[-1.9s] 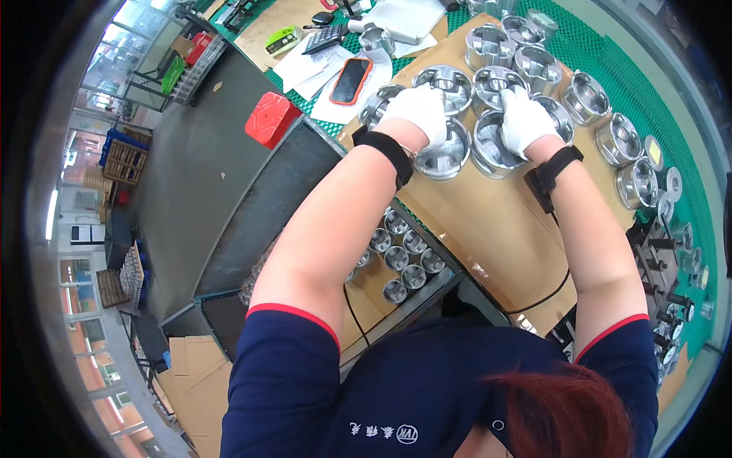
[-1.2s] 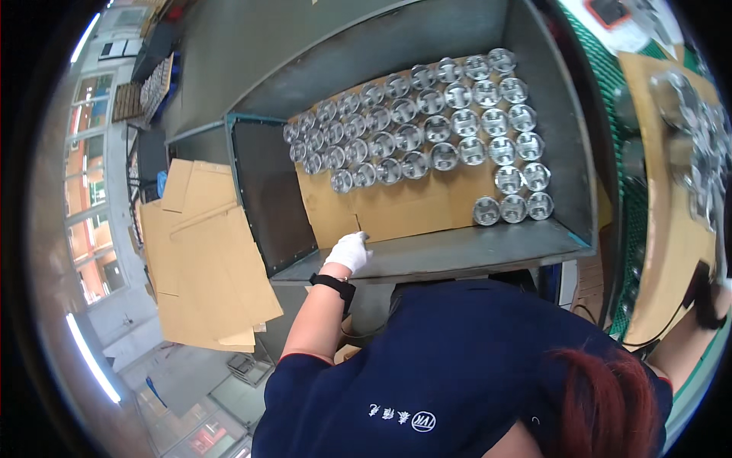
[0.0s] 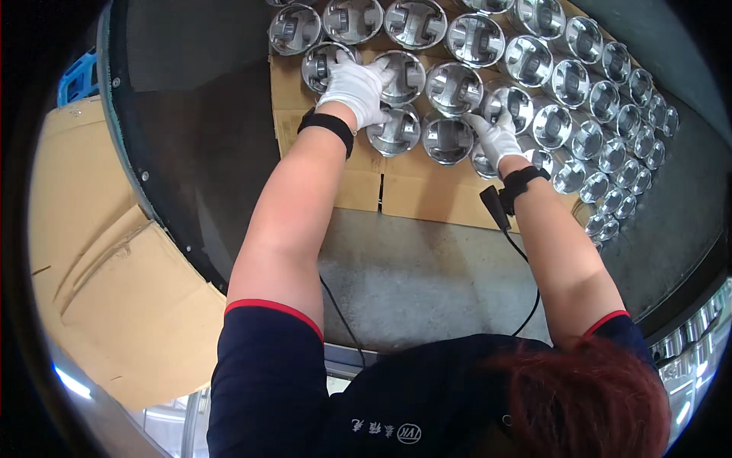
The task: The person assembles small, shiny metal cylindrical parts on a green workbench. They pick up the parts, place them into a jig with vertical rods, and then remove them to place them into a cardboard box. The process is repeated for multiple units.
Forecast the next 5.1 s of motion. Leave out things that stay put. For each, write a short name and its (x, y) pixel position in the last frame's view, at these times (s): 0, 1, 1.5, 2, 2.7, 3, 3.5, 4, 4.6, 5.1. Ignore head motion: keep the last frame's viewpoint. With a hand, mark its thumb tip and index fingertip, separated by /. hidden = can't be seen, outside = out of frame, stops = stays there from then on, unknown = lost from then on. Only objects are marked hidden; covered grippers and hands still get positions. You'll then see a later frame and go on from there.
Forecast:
bunch of three metal pistons: (372, 92) (363, 170) (357, 267) (614, 397) (632, 388) hidden hidden hidden hidden hidden
bunch of three metal pistons: (480, 132) (483, 217) (613, 365) (637, 400) (643, 398) hidden hidden hidden hidden hidden
shiny metal piston: hidden hidden hidden hidden hidden (613, 426) outside (562, 437) (567, 427) (571, 419)
left hand: (384, 116)/(387, 69) (380, 177)/(356, 145) (372, 274)/(355, 247) (602, 404)/(625, 388) (626, 392)/(629, 388) (618, 411)/(621, 417) (573, 455)/(592, 457) (563, 427)/(575, 425) (565, 415)/(577, 422) (567, 412)/(582, 419)
right hand: (463, 122)/(495, 108) (474, 228)/(501, 187) (595, 377)/(624, 359) (633, 405)/(644, 393) (641, 404)/(649, 396) (580, 434)/(589, 427) (558, 451)/(591, 428) (552, 421)/(570, 425) (553, 421)/(564, 419) (554, 415)/(560, 402)

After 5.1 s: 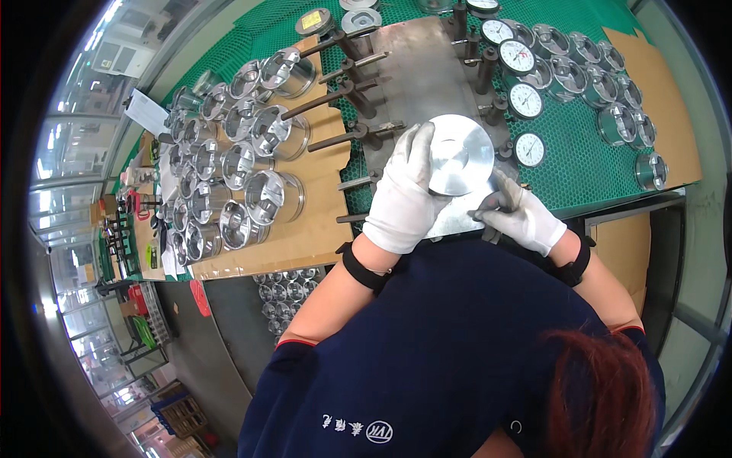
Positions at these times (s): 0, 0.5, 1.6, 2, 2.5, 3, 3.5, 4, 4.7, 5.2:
shiny metal piston: (457, 157) (455, 154) (579, 123) (589, 117) stops
shiny metal piston: (272, 197) (272, 197) (273, 199) (316, 233) (456, 186) (460, 170) (458, 153) (466, 178) (565, 144) (554, 117)
shiny metal piston: (241, 224) (241, 224) (241, 224) (241, 224) (241, 224) (241, 224) (241, 224) (241, 224) (244, 222) (278, 250)
left hand: (455, 190)/(429, 123) (451, 188)/(426, 121) (292, 213)/(274, 212) (295, 226)/(285, 225) (422, 212)/(414, 172) (456, 201)/(439, 137) (461, 186)/(437, 117) (455, 185)/(442, 146) (261, 208)/(239, 208) (270, 224)/(272, 233)
right hand: (482, 219)/(486, 169) (481, 215)/(487, 167) (588, 123)/(578, 122) (596, 123)/(608, 108) (467, 222)/(456, 145) (482, 224)/(487, 168) (480, 216)/(488, 167) (485, 223)/(488, 163) (576, 143)/(569, 141) (574, 133)/(574, 122)

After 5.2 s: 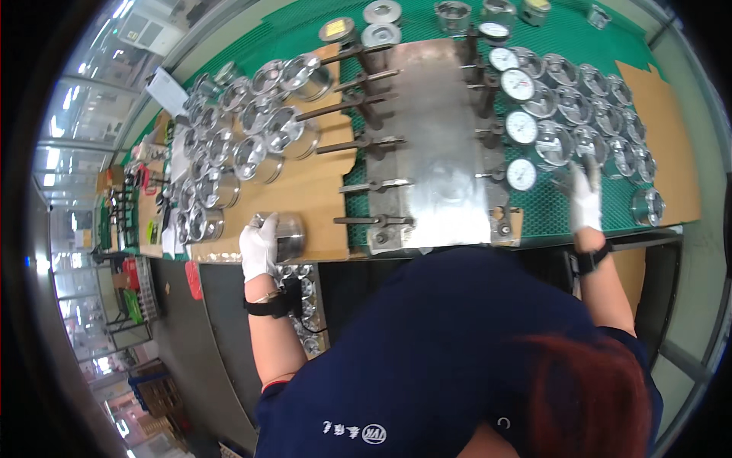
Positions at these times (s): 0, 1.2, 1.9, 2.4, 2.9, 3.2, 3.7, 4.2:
shiny metal piston: (278, 236) (458, 180) (456, 169) (500, 215) (629, 211) stops
shiny metal piston: (257, 159) (257, 159) (257, 159) (257, 159) (261, 155) (262, 157) (332, 200) (450, 192)
left hand: (274, 210)/(275, 219) (455, 213)/(440, 147) (450, 201)/(441, 134) (460, 205)/(463, 173) (263, 171)/(246, 164) (272, 167)/(258, 165) (295, 184)/(307, 185) (430, 226)/(429, 166)
right hand: (573, 164)/(576, 154) (470, 237)/(482, 193) (469, 230)/(483, 187) (511, 230)/(515, 169) (635, 216)/(627, 212) (637, 212)/(631, 210) (555, 198)/(554, 162) (450, 223)/(450, 154)

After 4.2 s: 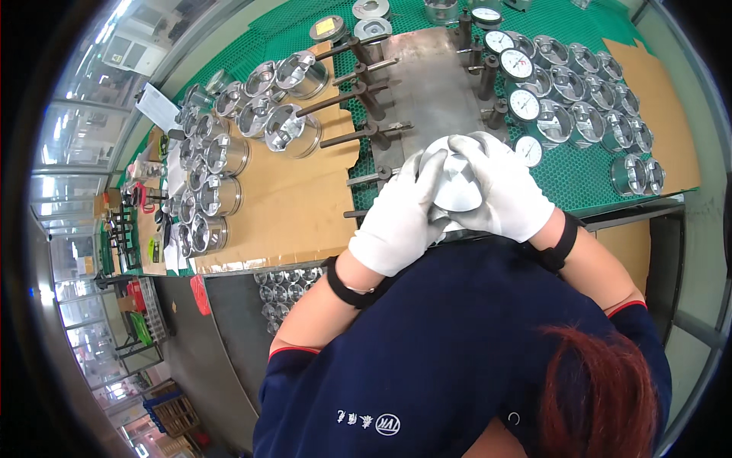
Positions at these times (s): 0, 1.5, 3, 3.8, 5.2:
shiny metal piston: (456, 177) (455, 158) (602, 171) stops
shiny metal piston: (292, 132) (292, 132) (288, 191) (451, 185) (465, 177)
left hand: (441, 213)/(434, 152) (458, 183)/(440, 124) (300, 176)/(283, 175) (444, 223)/(440, 159) (460, 186)/(447, 136)
right hand: (461, 208)/(455, 137) (484, 218)/(486, 166) (606, 186)/(619, 183) (459, 216)/(450, 142) (482, 220)/(490, 152)

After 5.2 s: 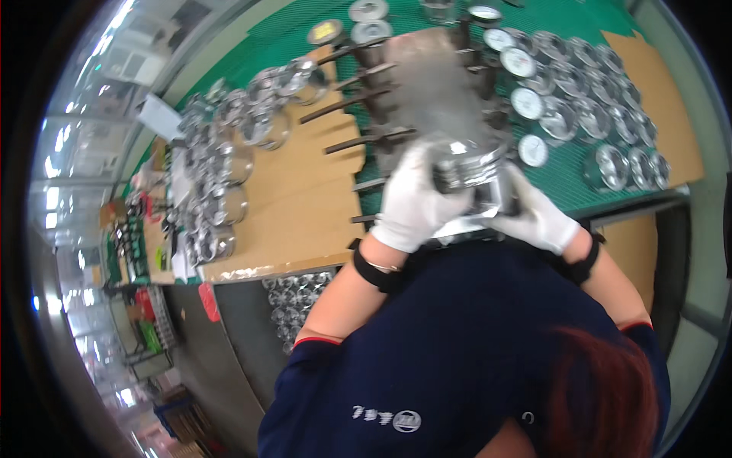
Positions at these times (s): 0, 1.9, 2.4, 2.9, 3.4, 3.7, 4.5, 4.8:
bunch of three metal pistons: (215, 224) (232, 221) (257, 217) (295, 196) stops
bunch of three metal pistons: (217, 157) (217, 157) (217, 157) (217, 157) (223, 154) (218, 152) (229, 211) (227, 209)
shiny metal piston: (471, 180) (581, 166) (572, 166) (582, 169) (587, 170) (584, 170) (578, 169) (567, 166)
left hand: (466, 189)/(453, 139) (245, 232)/(221, 208) (275, 228)/(254, 202) (306, 199)/(283, 167) (231, 159)/(211, 148) (224, 164)/(215, 148) (238, 223)/(237, 208) (227, 223)/(220, 203)
right hand: (490, 222)/(496, 153) (588, 166)/(581, 166) (585, 165)/(581, 165) (592, 167)/(588, 168) (597, 174)/(596, 170) (595, 174)/(592, 175) (586, 166)/(588, 160) (591, 178)/(606, 159)

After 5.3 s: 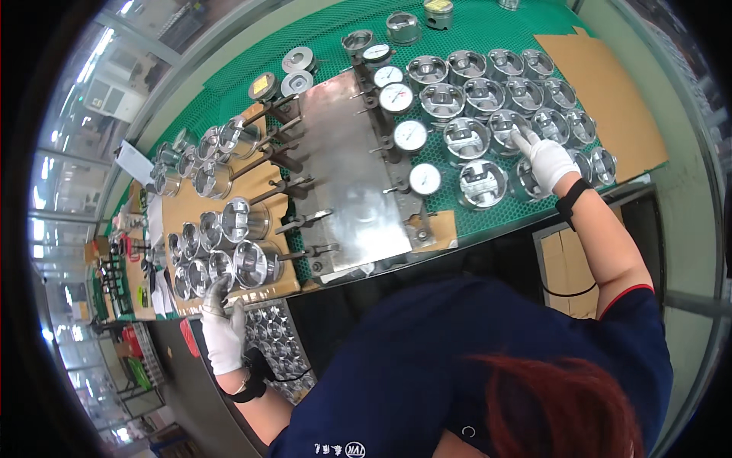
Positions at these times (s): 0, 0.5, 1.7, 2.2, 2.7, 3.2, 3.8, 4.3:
pair of metal pistons: hidden hidden (618, 259) (609, 218) (610, 212) (619, 213) stops
pair of metal pistons: hidden (517, 157) (599, 352) (600, 306) (594, 244) (585, 226) (595, 223) (595, 223)
left hand: (236, 301)/(223, 280) (438, 239)/(434, 207) (616, 261)/(626, 248) (612, 220)/(616, 222) (611, 213)/(613, 214) (623, 214)/(628, 209) (581, 267)/(585, 263) (580, 172)/(582, 146)
right hand: (538, 167)/(515, 132) (518, 161)/(511, 145) (592, 357)/(602, 351) (592, 313)/(600, 307) (590, 251)/(592, 246) (584, 225)/(582, 224) (568, 354)/(575, 351) (609, 279)/(615, 267)

